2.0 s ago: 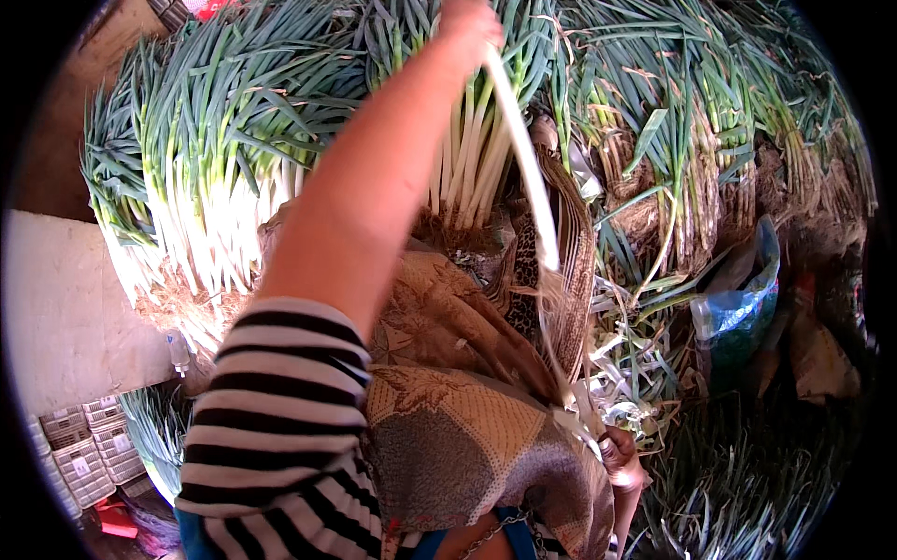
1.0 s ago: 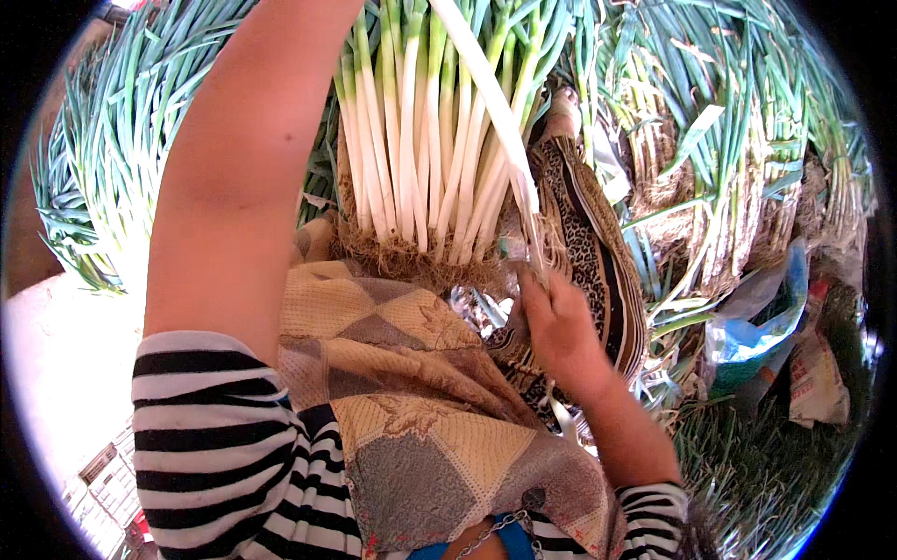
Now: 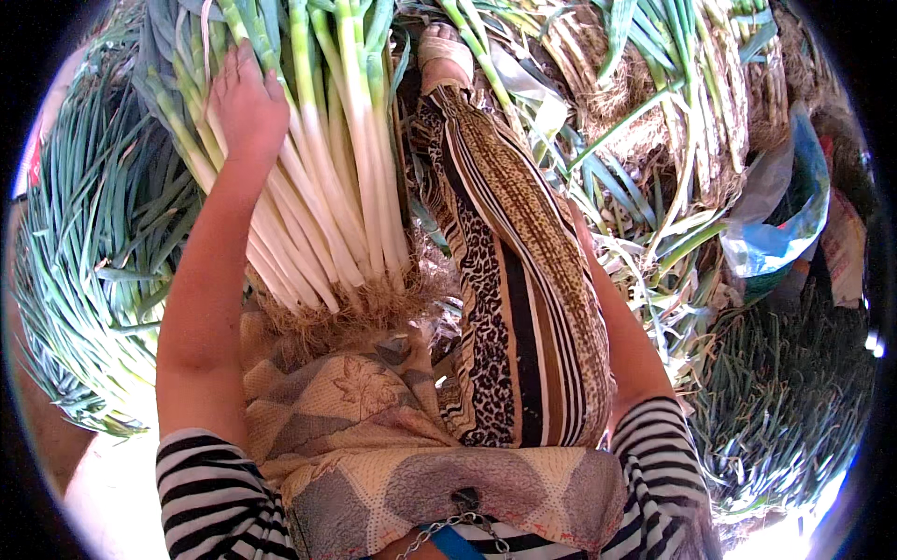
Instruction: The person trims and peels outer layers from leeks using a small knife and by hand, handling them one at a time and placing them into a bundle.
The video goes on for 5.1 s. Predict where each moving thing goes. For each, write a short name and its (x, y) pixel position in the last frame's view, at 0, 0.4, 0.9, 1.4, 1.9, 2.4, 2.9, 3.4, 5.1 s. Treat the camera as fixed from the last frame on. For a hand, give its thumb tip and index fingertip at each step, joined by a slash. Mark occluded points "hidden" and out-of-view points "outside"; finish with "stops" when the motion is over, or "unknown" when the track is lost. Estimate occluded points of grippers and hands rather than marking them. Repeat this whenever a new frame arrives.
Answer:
peeled white leek: (266, 147) (259, 165) hidden hidden hidden hidden hidden hidden hidden
long leek with curved root end: (510, 115) (515, 104) (754, 278) (539, 497) outside (171, 502) (187, 486) (178, 474) (183, 461)
left hand: (273, 63)/(249, 35) (274, 90)/(253, 58) (342, 175)/(322, 149) outside/(583, 507) outside (125, 490)/(133, 486) (132, 471)/(143, 469) (131, 455)/(146, 456) (129, 463)/(119, 441)
right hand: (550, 216)/(549, 205) (560, 211)/(563, 213) (683, 446)/(658, 423) (562, 500)/(569, 476) outside (288, 327)/(287, 281) (363, 213)/(389, 197) (345, 224)/(347, 167) (283, 483)/(260, 447)

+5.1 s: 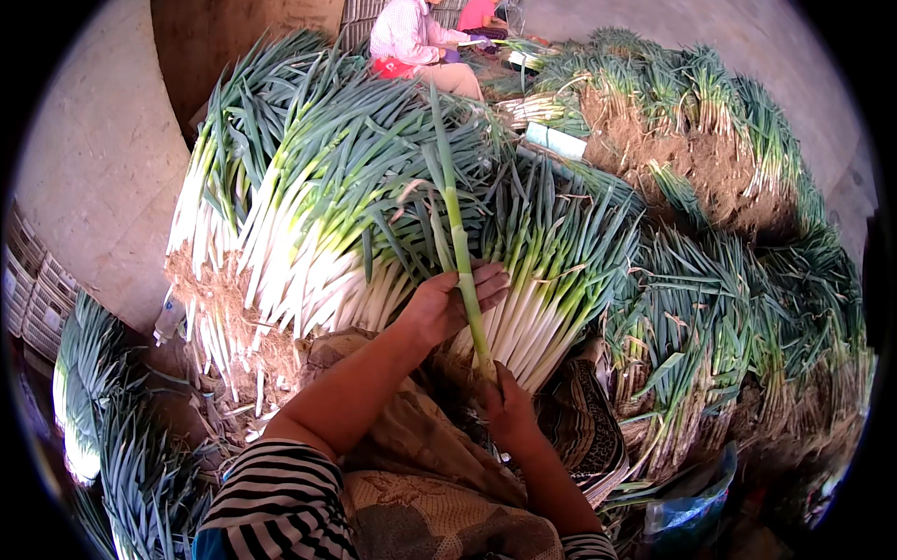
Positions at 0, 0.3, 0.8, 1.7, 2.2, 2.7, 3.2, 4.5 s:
long leek with curved root end: (472, 315) (506, 315) (509, 337) (511, 317) (514, 336) (509, 342) (495, 335) (488, 326)
left hand: (462, 264)/(481, 262) (487, 402)/(491, 393) (511, 318)/(524, 323) (524, 324)/(527, 333) (521, 321)/(521, 332) (503, 298)/(506, 314) (501, 298)/(497, 310) (503, 333)/(499, 339)
right hand: (485, 387)/(494, 366) (516, 375)/(517, 364) (518, 438)/(517, 423) (512, 352)/(530, 351) (520, 370)/(537, 364) (570, 399)/(582, 399) (656, 495)/(666, 487) (508, 386)/(505, 379)

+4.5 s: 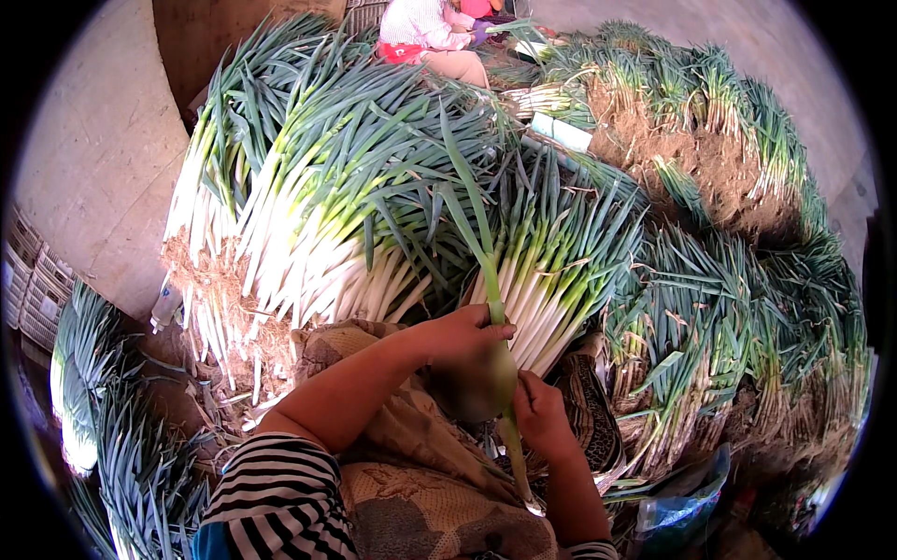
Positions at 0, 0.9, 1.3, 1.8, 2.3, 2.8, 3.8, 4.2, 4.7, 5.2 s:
long leek with curved root end: (498, 322) (467, 311) (510, 323) (495, 329) (487, 325) (420, 280) (461, 332) (469, 320) (457, 310) (454, 293)
left hand: (513, 330)/(507, 336) (440, 238)/(457, 264) (522, 298)/(519, 324) (508, 289)/(506, 321) (491, 269)/(489, 299) (396, 207)/(406, 239) (449, 231)/(444, 289) (464, 230)/(462, 277) (446, 214)/(448, 240) (429, 207)/(433, 230)
right hand: (515, 385)/(512, 377) (478, 312)/(463, 333) (513, 379)/(498, 385) (499, 366)/(476, 373) (521, 359)/(497, 355) (662, 445)/(657, 454) (480, 378)/(450, 401) (455, 374)/(439, 388) (533, 409)/(507, 407) (620, 551)/(642, 542)

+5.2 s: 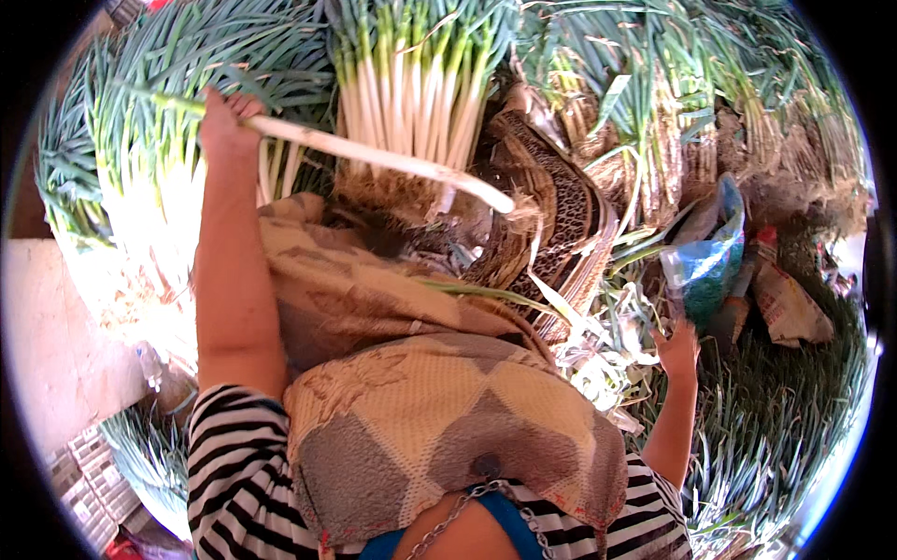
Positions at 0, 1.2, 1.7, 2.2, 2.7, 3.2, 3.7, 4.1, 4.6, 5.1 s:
long leek with curved root end: (294, 133) (299, 135) (313, 130) (298, 123) (256, 122) (338, 25) (412, 82) (413, 67) stops
left hand: (210, 85)/(227, 98) (258, 72)/(273, 89) (221, 84)/(238, 90) (197, 88)/(213, 93) (166, 57)/(178, 71) outside (418, 38)/(395, 34) (391, 86)/(383, 57) (412, 76)/(398, 56) (452, 106)/(452, 84)
right hand: (660, 327)/(680, 309) (378, 181)/(384, 190) (632, 176)/(615, 191) (683, 297)/(695, 291) (565, 287)/(548, 278) (642, 293)/(661, 278) (469, 194)/(464, 173) (450, 103)/(449, 88) (451, 41)/(444, 36) outside

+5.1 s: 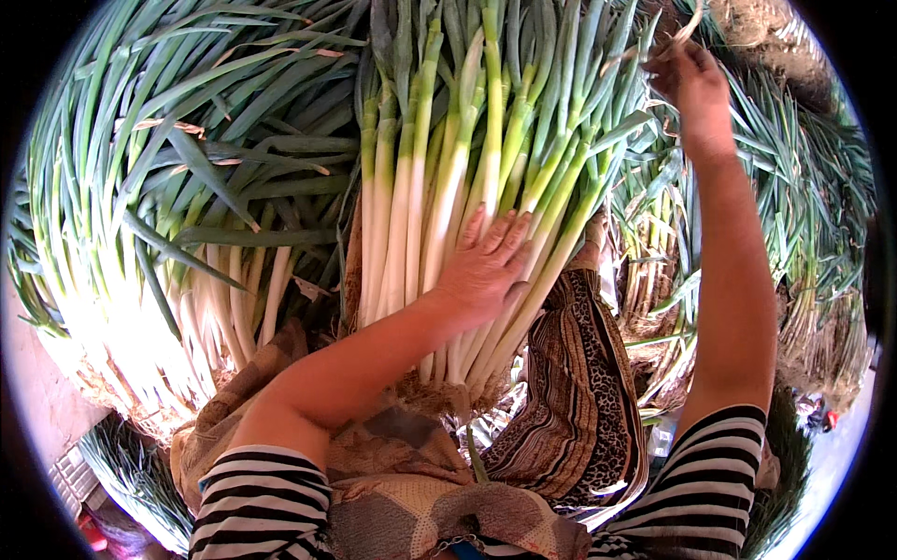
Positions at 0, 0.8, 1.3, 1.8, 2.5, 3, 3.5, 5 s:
left hand: (523, 283)/(535, 243) (512, 235)/(508, 184) (501, 232)/(500, 179) (498, 226)/(493, 175) (395, 296)/(371, 265) (400, 325)/(381, 288) (460, 272)/(444, 225) (483, 334)/(495, 305)
right hand: (683, 48)/(673, 48) (519, 123)/(495, 97) (508, 129)/(509, 120) (655, 109)/(665, 109) (474, 373)/(481, 350) (432, 344)/(448, 328) (435, 349)/(450, 327) (540, 273)/(544, 263)

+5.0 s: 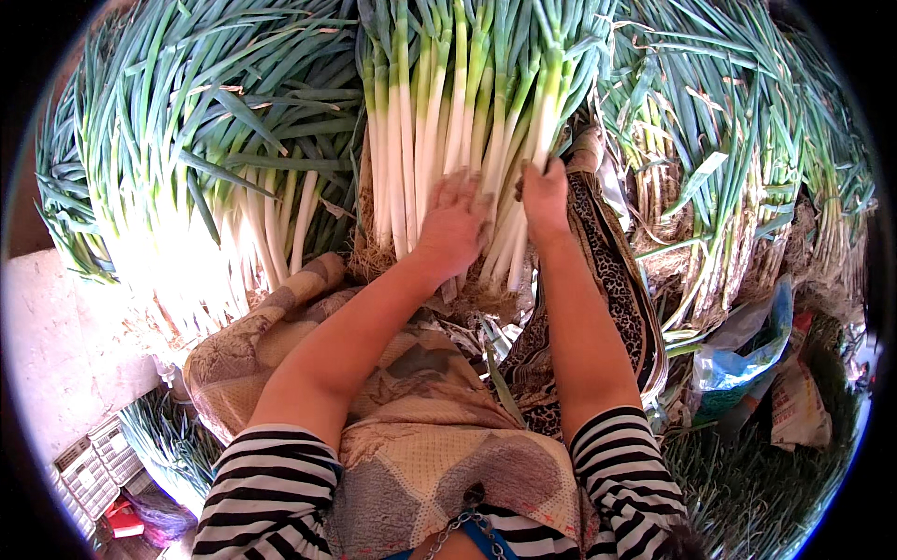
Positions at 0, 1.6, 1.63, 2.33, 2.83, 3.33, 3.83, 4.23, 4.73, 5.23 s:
leek with brownish outer skin: hidden hidden hidden hidden hidden (691, 255) (709, 282) (720, 385) (659, 399) (682, 401)
left hand: (481, 224)/(487, 196) (477, 279)/(463, 266) (474, 294)/(458, 282) (476, 306)/(466, 300) (457, 342)/(446, 330) (461, 315)/(450, 304) (487, 308)/(478, 293) (555, 335)/(552, 316) (646, 380)/(669, 358) (620, 429)/(618, 422)
right hand: (521, 162)/(529, 159) (497, 183)/(526, 189) (497, 183)/(527, 190) (502, 157)/(536, 135) (616, 220)/(614, 211) (663, 303)/(680, 303) (694, 314)/(686, 311) (697, 427)/(677, 425) (625, 485)/(591, 480) (648, 479)/(614, 487)

